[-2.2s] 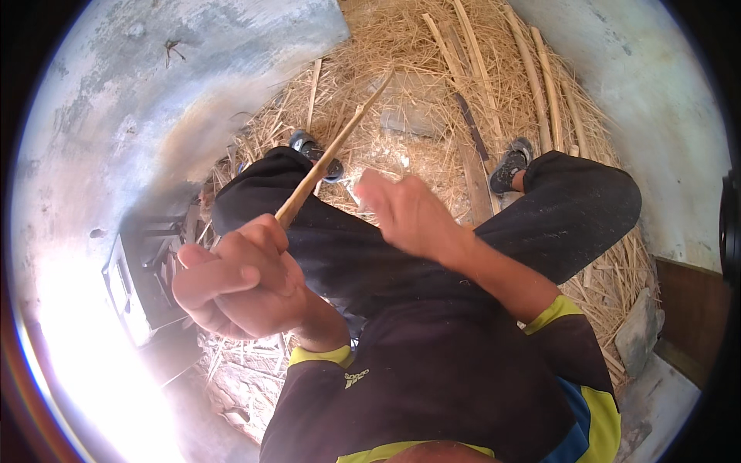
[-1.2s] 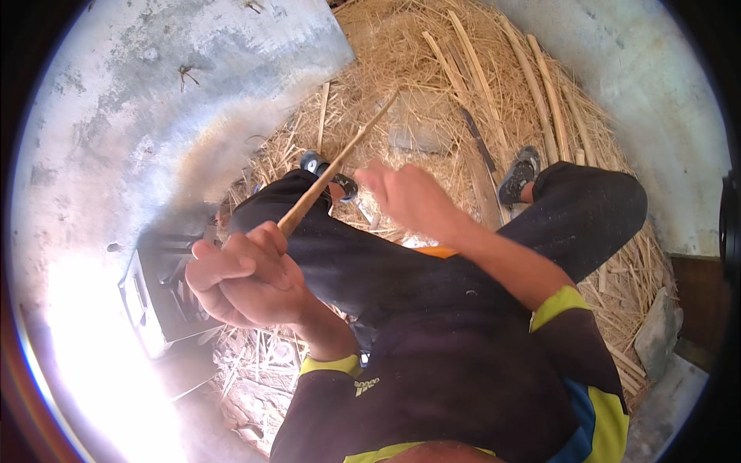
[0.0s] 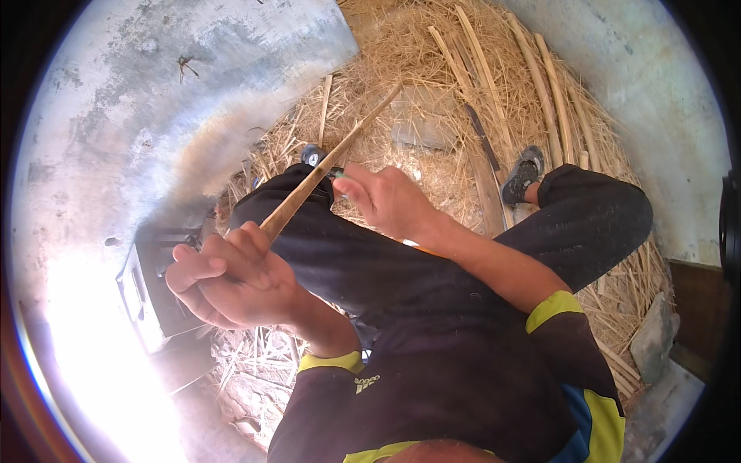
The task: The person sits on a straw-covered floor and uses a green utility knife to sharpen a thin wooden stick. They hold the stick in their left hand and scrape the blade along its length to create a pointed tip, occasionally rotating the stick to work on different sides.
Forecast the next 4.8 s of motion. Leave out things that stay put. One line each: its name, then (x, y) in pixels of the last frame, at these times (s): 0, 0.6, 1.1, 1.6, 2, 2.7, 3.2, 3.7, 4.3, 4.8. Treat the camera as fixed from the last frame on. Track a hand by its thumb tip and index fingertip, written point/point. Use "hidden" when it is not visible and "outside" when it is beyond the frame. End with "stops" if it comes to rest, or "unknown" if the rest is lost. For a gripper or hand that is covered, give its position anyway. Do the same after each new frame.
thin wooden stick: (328, 163) (310, 175) (327, 178) (347, 160) (337, 155) (340, 158) (344, 152) (337, 155) (344, 150) (361, 154)
green utility knife: (336, 172) (327, 184) (323, 203) (332, 199) (352, 176) (337, 179) (335, 176) (348, 163) (390, 133) (379, 128)
left hand: (180, 264)/(213, 269) (182, 252)/(197, 254) (195, 257)/(231, 275) (176, 259)/(232, 274) (160, 260)/(212, 273) (170, 252)/(225, 266) (165, 252)/(218, 270) (160, 262)/(210, 276) (160, 250)/(210, 269) (188, 259)/(242, 273)
right hand: (342, 182)/(350, 187) (329, 203)/(350, 207) (327, 209)/(346, 210) (338, 213)/(355, 203) (357, 172)/(371, 175) (341, 182)/(359, 183) (343, 183)/(363, 185) (350, 170)/(362, 171) (392, 145)/(407, 144) (390, 138)/(396, 132)

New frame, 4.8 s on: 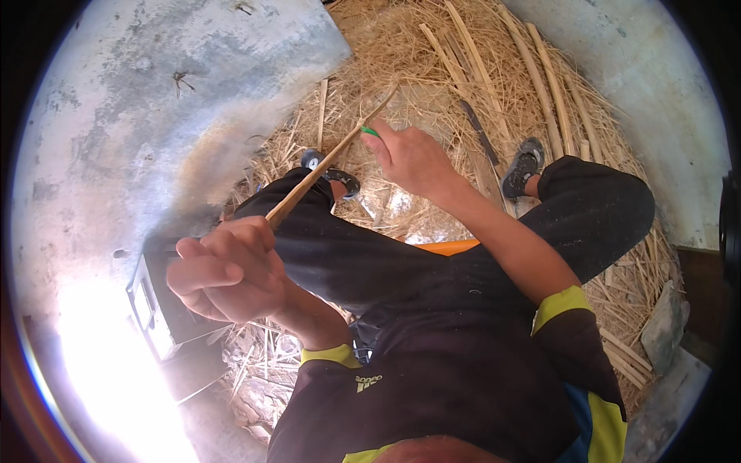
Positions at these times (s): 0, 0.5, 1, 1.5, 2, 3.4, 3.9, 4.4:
thin wooden stick: (331, 157) (312, 171) (321, 192) (335, 182) (330, 176) (331, 202) (334, 183) (327, 181)
green utility knife: (367, 130) (412, 127) (330, 211) (337, 209) (344, 196) (375, 199) (376, 181) (354, 200)
left hand: (181, 264)/(228, 275) (179, 252)/(222, 261) (237, 260)/(268, 287) (276, 248)/(277, 280) (248, 268)/(263, 287) (227, 325)/(243, 337) (183, 313)/(220, 326) (172, 308)/(212, 324)
right hand: (377, 138)/(384, 132) (407, 136)/(414, 126) (341, 228)/(355, 216) (353, 226)/(364, 212) (350, 211)/(364, 199) (380, 206)/(393, 198) (377, 191)/(391, 182) (357, 213)/(371, 202)

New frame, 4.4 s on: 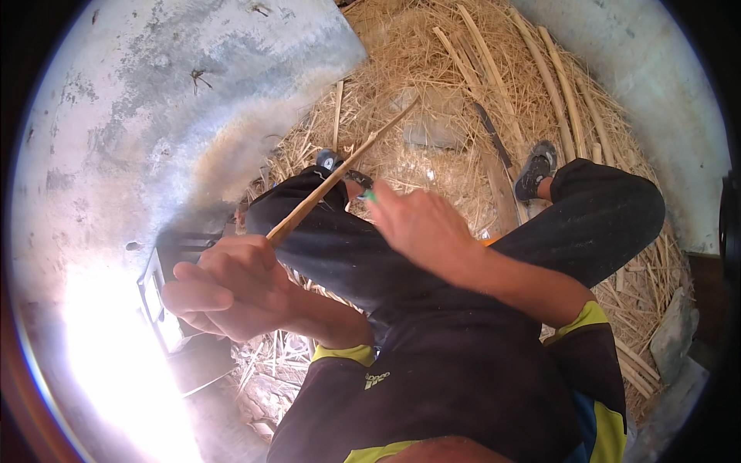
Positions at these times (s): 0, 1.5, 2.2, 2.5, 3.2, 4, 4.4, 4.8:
thin wooden stick: (343, 169) (332, 182) (332, 185) (329, 179) (326, 184) (339, 182) (346, 182) (339, 176)
green utility knife: (368, 194) (343, 219) (350, 204) (347, 204) (366, 195) (360, 204) stops
left hand: (185, 285)/(223, 303) (171, 255)/(169, 234) (174, 255)/(178, 255) (170, 258)/(178, 253) (180, 263)/(192, 253) (187, 257)/(196, 249) (192, 261)/(218, 268) (188, 253)/(214, 265)
right hand: (371, 207)/(385, 196) (350, 238)/(359, 205) (355, 214)/(366, 200) (352, 216)/(367, 204) (367, 207)/(381, 195) (361, 216)/(375, 206) (364, 205)/(383, 197) (371, 205)/(389, 199)

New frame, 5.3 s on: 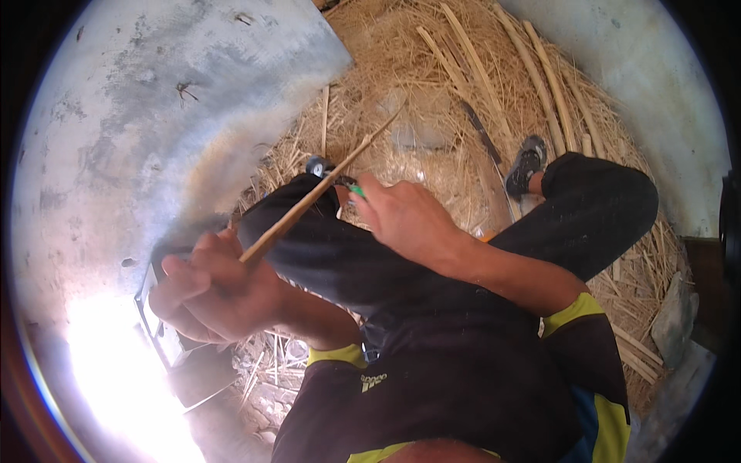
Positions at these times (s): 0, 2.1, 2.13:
thin wooden stick: (325, 183) (331, 205) (329, 206)
green utility knife: (355, 190) (340, 230) (346, 218)
left hand: (165, 271)/(188, 273) (191, 272)/(215, 277) (191, 272)/(215, 277)
right hand: (358, 200)/(371, 194) (354, 239)/(367, 220) (359, 234)/(373, 217)

